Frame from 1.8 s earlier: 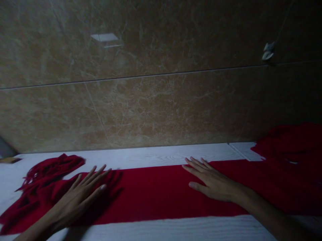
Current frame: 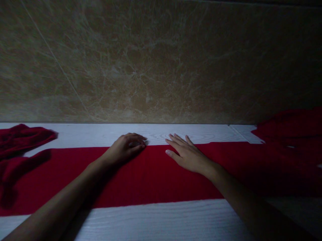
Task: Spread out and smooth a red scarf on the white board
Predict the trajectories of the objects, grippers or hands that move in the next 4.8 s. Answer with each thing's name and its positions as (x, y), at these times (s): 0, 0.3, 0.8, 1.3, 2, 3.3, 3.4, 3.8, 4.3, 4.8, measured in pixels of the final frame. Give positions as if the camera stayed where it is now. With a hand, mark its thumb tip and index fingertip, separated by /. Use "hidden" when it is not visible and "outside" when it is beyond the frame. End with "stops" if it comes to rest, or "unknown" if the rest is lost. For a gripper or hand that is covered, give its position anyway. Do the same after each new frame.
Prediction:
long red fringed scarf: (141, 174) (146, 174) (155, 173) (153, 174) (154, 172) (139, 175) stops
left hand: (145, 146)/(146, 146) (150, 144)/(150, 145) (165, 145)/(164, 147) (166, 145)/(168, 142) (149, 183)/(153, 155) (159, 197)/(157, 154) (159, 198)/(156, 154) (158, 197)/(156, 154) (144, 168)/(141, 145) (136, 170)/(135, 148)
right hand: (165, 152)/(164, 141) (178, 144)/(174, 137) (178, 146)/(177, 147) (177, 144)/(173, 139) (193, 168)/(186, 150) (154, 182)/(156, 150) (155, 182)/(155, 150) (157, 181)/(156, 154) (149, 183)/(151, 154) (149, 181)/(151, 154)

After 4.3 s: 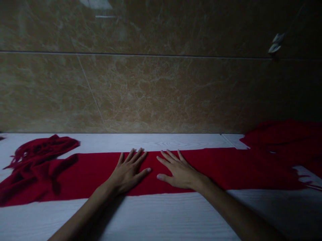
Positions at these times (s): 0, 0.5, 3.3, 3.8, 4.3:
long red fringed scarf: (148, 174) (148, 173) (175, 172) (166, 177) (156, 171)
left hand: (151, 168)/(148, 151) (146, 170)/(143, 154) (197, 151)/(189, 151) unknown
right hand: (156, 178)/(156, 158) (156, 176)/(157, 157) (205, 192)/(194, 185) (220, 158)/(200, 151) (179, 162)/(174, 152)

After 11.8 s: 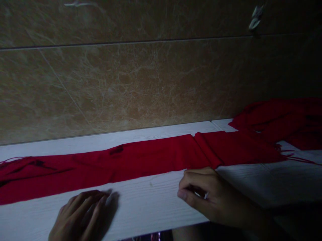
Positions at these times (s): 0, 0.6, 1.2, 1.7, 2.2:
right hand: (178, 192)/(183, 201) (162, 132)/(166, 138) (165, 134)/(169, 141) (165, 134)/(169, 141) (163, 137)/(167, 142)

